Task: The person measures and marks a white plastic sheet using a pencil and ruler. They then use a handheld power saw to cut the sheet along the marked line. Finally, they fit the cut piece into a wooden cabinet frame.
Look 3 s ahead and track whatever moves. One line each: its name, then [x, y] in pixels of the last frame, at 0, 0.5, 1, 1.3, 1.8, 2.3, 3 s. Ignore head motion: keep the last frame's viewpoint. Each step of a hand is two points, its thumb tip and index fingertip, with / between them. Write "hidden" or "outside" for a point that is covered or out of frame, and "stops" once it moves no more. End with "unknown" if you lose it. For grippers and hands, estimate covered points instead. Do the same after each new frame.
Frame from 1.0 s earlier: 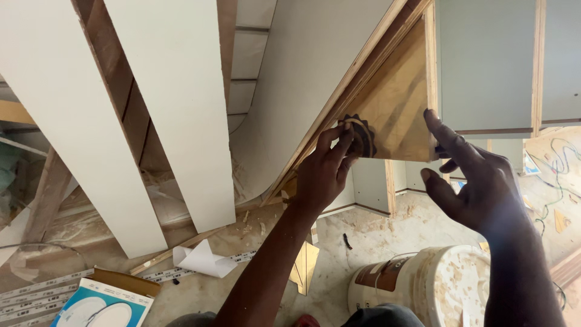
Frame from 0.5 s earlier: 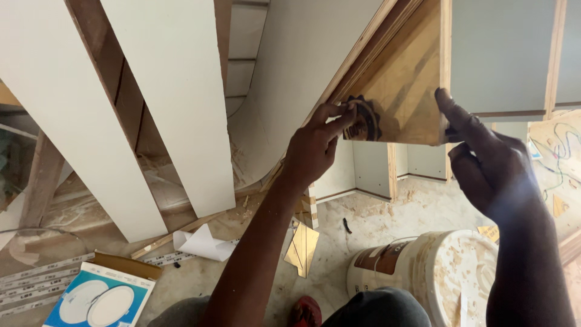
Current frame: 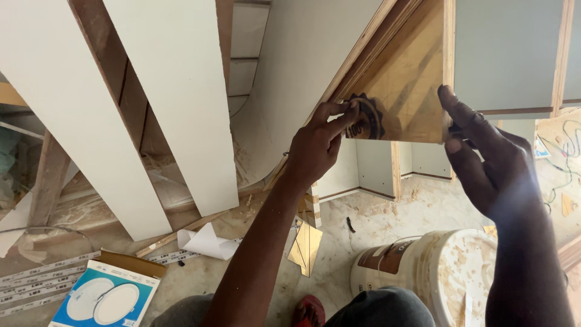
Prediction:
cut plastic sheet piece, gold film on one side and white on the other: [407, 89] [399, 88] outside outside outside [476, 259] [375, 276]
blue tape measure with black strap: hidden hidden [380, 260] [404, 259] [437, 259] [466, 258] [466, 258]
left hand: [340, 132]/[358, 109] [348, 144]/[353, 112] [423, 229]/[424, 218] [484, 276]/[478, 270] [488, 259]/[477, 252] [449, 241]/[443, 226] [344, 286]/[332, 245]
right hand: [451, 140]/[451, 92] [423, 129]/[446, 103] outside outside outside outside [395, 282]/[383, 256]

